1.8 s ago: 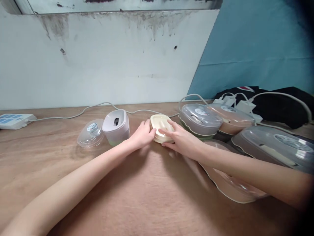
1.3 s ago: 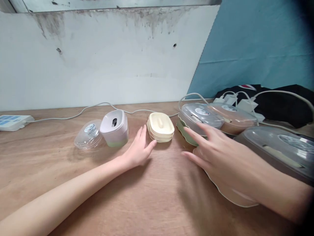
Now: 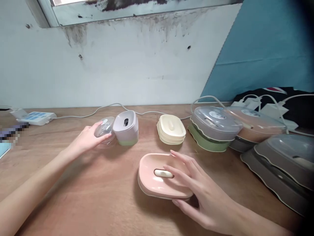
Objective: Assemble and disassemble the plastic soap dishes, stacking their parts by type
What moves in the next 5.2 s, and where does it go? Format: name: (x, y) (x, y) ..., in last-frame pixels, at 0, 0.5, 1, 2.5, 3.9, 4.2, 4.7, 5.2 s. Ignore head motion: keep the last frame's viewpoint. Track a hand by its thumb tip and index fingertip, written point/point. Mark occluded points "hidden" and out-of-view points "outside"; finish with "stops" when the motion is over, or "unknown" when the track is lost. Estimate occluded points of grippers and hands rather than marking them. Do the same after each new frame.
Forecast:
pink soap dish tray: (164, 175) (168, 174) (147, 134) (126, 114) (128, 116) (129, 117) (129, 113) (130, 117)
cream soap dish base: (163, 174) (164, 172) (146, 170) (153, 173) (153, 173) (153, 174) (153, 174) (165, 156)
left hand: (112, 133)/(102, 122) (160, 206)/(172, 161) (137, 151)/(144, 129) (133, 115)/(129, 121) (134, 127)/(129, 125) (136, 130)/(129, 124) (133, 129)/(132, 120) (134, 135)/(137, 122)
right hand: (178, 197)/(164, 170) (173, 193)/(164, 175) (173, 191)/(162, 162) (174, 194)/(171, 189) (173, 193)/(172, 189) (174, 194)/(171, 189) (173, 193)/(172, 190) (178, 179)/(177, 183)

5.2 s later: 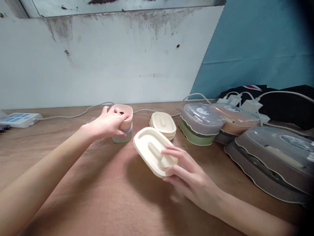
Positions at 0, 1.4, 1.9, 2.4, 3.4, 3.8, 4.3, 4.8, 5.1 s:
cream soap dish base: (155, 152) (162, 120) (162, 120) (162, 120) (162, 120) (162, 120) (162, 120) (163, 117) (168, 117)
stack of cream soap dish bases: (163, 125) (163, 125) (163, 125) (163, 125) (163, 125) (163, 125) (163, 125) (165, 134) (169, 134)
clear soap dish lid: (203, 113) (203, 113) (199, 112) (163, 116) (96, 123) (93, 125) stops
gray soap dish tray: (202, 121) (202, 121) (198, 119) (183, 137) (141, 187) (150, 181) (150, 154) (153, 151) (145, 145)
cream soap dish base: hidden hidden hidden hidden (140, 184) (147, 179) (152, 193) stops
left hand: (126, 133)/(129, 120) (104, 126)/(93, 117) (106, 124)/(97, 117) (100, 131)/(99, 100) (105, 125)/(91, 122) (99, 118)/(88, 110) (154, 164)/(154, 142) (161, 172)/(154, 165) (142, 162)/(147, 158)
right hand: (168, 173)/(167, 177) (162, 159)/(160, 149) (191, 121)/(206, 110) unknown

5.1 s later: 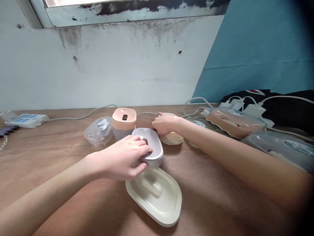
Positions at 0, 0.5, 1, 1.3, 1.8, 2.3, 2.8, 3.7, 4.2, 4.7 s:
gray soap dish tray: (148, 147) (147, 130) stops
cream soap dish base: (154, 194) (154, 194) (154, 194) (154, 194) (154, 194) (154, 194) (152, 189) (167, 120) stops
clear soap dish lid: (198, 124) (198, 124) (198, 124) (198, 124) (198, 124) (198, 124) (198, 124) (198, 124) (201, 152) (154, 173)
green soap dish tray: (196, 128) (196, 128) (196, 128) (196, 128) (196, 128) (196, 128) (196, 128) (196, 128) (199, 159) (151, 184)
left hand: (144, 164)/(150, 159) (145, 141)/(151, 137) (144, 122)/(136, 110) (135, 129)/(129, 120) (153, 125)/(149, 112) (164, 141)/(166, 130) (143, 143)/(151, 134) (134, 157)/(142, 155) (135, 160)/(145, 153) (146, 202)/(155, 156)
right hand: (157, 132)/(158, 133) (172, 135)/(166, 126) (169, 145)/(170, 127) (169, 141)/(171, 132) (170, 141)/(175, 129) (169, 138)/(172, 126) (162, 210)/(149, 174) (164, 124)/(170, 114) (200, 167)/(202, 146) (174, 210)/(174, 152)

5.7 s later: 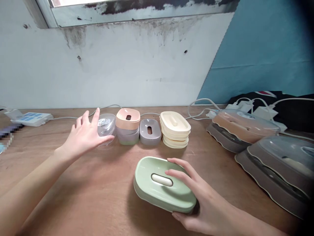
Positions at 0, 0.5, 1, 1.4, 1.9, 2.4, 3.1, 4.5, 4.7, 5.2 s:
green soap dish tray: (163, 184) (159, 179) (158, 174) (166, 122) (149, 120) (150, 121) (150, 126) stops
cream soap dish base: (162, 180) (159, 177) (159, 195) (157, 178) (157, 178) (157, 178) (155, 180) (175, 118) stops
clear soap dish lid: (287, 154) (287, 154) (287, 154) (287, 154) (287, 154) (287, 154) (287, 154) (221, 176) (173, 180) (140, 165)
gray soap dish tray: (284, 167) (284, 167) (284, 167) (284, 167) (284, 167) (284, 167) (284, 167) (219, 184) (173, 188) (163, 188)
cream soap dish base: hidden hidden hidden hidden hidden hidden hidden (224, 179) (169, 181) (160, 185)
left hand: (115, 133)/(100, 109) (145, 187)/(161, 181) (149, 186)/(159, 179) (137, 132)/(137, 120) (136, 128)/(133, 121) (135, 124)/(132, 116) (136, 122)/(133, 113) (165, 182)/(171, 158) (164, 210)/(171, 162) (131, 189)/(137, 156)
right hand: (179, 209)/(164, 175) (175, 208)/(158, 184) (172, 198)/(159, 181) (160, 141)/(161, 131) (145, 133)/(149, 130) (145, 134)/(150, 129) (162, 208)/(152, 179) (204, 196)/(196, 161) (177, 199)/(170, 163) (176, 212)/(174, 155)

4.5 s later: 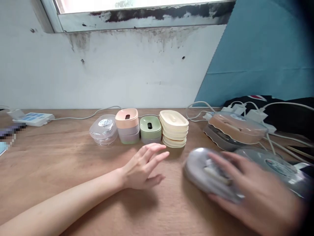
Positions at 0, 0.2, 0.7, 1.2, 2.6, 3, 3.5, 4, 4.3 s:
clear soap dish lid: (214, 170) (172, 175) (142, 161) (99, 171) stops
gray soap dish tray: (213, 178) (172, 182) (163, 184) (161, 178) (150, 123) stops
cream soap dish base: (217, 174) (169, 177) (160, 180) (156, 199) (162, 184) (204, 151) (196, 137) (199, 138) (199, 138)
clear soap dish lid: (272, 168) (272, 168) (272, 168) (272, 168) (272, 168) (272, 168) (272, 168) (224, 169) (171, 177)
gray soap dish tray: (273, 177) (273, 177) (273, 177) (273, 177) (273, 177) (273, 177) (273, 177) (222, 177) (170, 185)
left hand: (164, 178)/(170, 155) (164, 203)/(170, 159) (134, 183)/(139, 153) (108, 182)/(100, 159) (159, 209)/(163, 180) (151, 185)/(161, 165) (149, 187)/(163, 172) (159, 196)/(170, 170) (162, 208)/(170, 161)
right hand: (201, 191)/(193, 159) (176, 194)/(169, 159) (175, 206)/(173, 153) (171, 198)/(166, 183) (155, 179)/(149, 147) (203, 164)/(199, 141) (185, 143)/(196, 136) (216, 187)/(216, 159) (184, 208)/(170, 175)

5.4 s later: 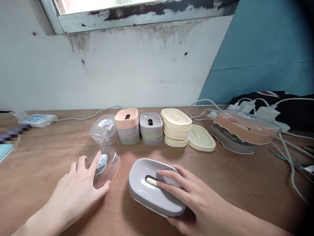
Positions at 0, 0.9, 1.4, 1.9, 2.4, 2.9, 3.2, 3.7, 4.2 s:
gray soap dish tray: (156, 185) (147, 118) (150, 119) stops
cream soap dish base: (153, 182) (157, 190) (162, 198) (216, 132) (204, 134) stops
clear soap dish lid: (246, 121) (246, 121) (246, 121) (246, 121) (240, 120) (195, 158) (164, 186) (100, 164) (105, 164)
pink soap dish tray: (245, 129) (245, 129) (245, 129) (245, 129) (235, 125) (195, 165) (165, 195) (161, 182) (160, 177)
cream soap dish base: hidden hidden hidden hidden hidden hidden (158, 190) (159, 179) (155, 196)
left hand: (105, 176)/(99, 154) (111, 176)/(101, 152) (112, 178)/(98, 153) (122, 177)/(111, 146) (106, 185)/(116, 166) (131, 199)/(137, 161) (159, 223)/(165, 167) (105, 169)/(98, 149) (109, 183)/(101, 150)
right hand: (174, 215)/(154, 186) (137, 123)/(151, 119) (171, 229)/(156, 189) (208, 139)/(220, 130) (226, 123)/(239, 107) unknown

